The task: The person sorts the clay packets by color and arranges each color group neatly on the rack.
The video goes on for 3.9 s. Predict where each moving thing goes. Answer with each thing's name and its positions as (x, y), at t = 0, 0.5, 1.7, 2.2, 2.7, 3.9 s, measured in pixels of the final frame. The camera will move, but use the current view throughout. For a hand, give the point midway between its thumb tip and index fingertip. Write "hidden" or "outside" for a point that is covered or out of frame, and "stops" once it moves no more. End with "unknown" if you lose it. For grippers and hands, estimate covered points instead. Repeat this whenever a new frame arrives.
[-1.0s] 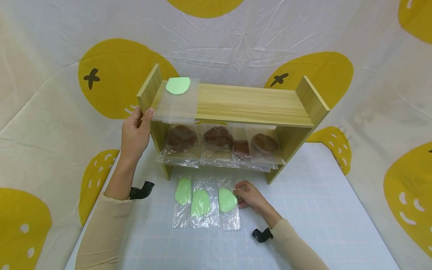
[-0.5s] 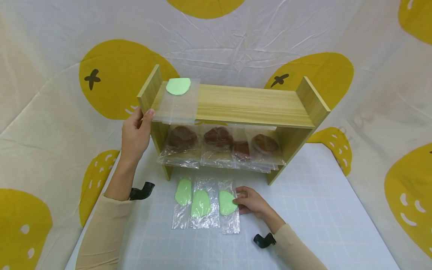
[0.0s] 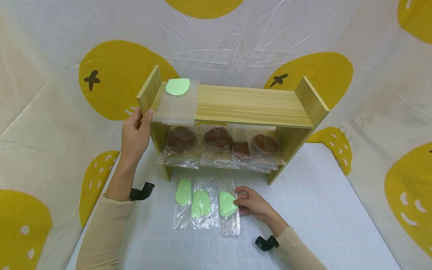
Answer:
green clay packet: (229, 207) (228, 207) (223, 205) (228, 189) (233, 154) (217, 89)
right hand: (233, 199) (232, 198) (230, 197) (238, 180) (245, 145) (225, 81)

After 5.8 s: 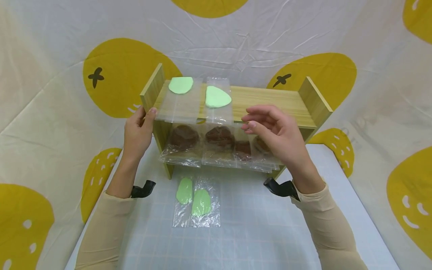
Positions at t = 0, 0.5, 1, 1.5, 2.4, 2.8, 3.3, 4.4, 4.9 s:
right hand: (249, 119) (243, 147) (237, 168) (231, 184) (227, 188) (225, 189) (221, 190) (217, 190) (218, 187)

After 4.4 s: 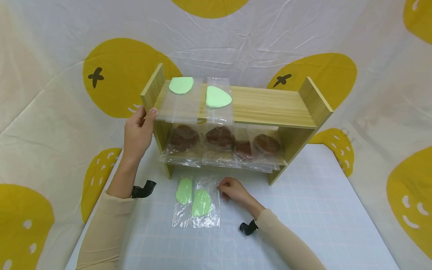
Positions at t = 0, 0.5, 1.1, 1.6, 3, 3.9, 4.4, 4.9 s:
green clay packet: (205, 202) (208, 200) (209, 199) (209, 198) (218, 200) (228, 205) (234, 202) (249, 181)
right hand: (217, 190) (218, 187) (218, 188) (214, 193) (223, 199) (235, 206) (243, 199) (262, 184)

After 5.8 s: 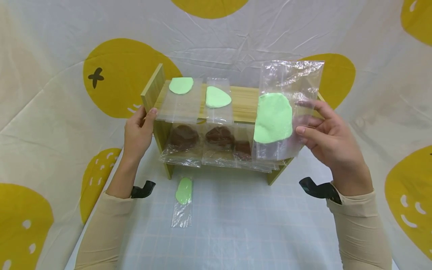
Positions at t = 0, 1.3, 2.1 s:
green clay packet: (286, 113) (258, 94) (255, 99)
right hand: (300, 117) (267, 88) (277, 87)

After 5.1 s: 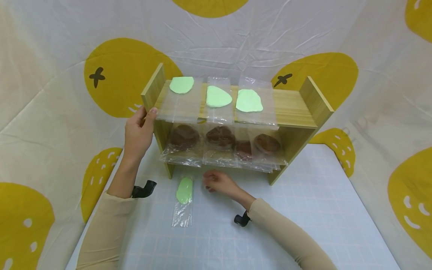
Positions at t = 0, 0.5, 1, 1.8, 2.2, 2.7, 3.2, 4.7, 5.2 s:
green clay packet: (184, 200) (184, 200) (184, 200) (183, 203) (185, 199) (188, 200) (191, 201) (225, 206) (248, 197)
right hand: (203, 181) (194, 176) (191, 179) (190, 179) (192, 176) (193, 179) (197, 185) (232, 192) (258, 184)

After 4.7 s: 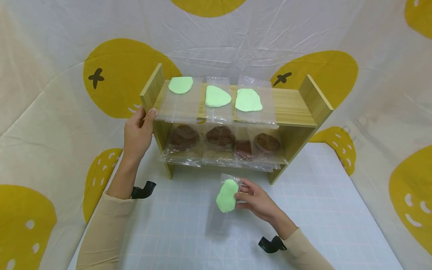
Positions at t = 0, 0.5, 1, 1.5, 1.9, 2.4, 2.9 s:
green clay packet: (225, 205) (247, 197) (280, 172) (300, 137) (311, 98) (298, 92) (296, 100)
right hand: (232, 192) (259, 184) (295, 159) (320, 121) (329, 75) (311, 68) (306, 72)

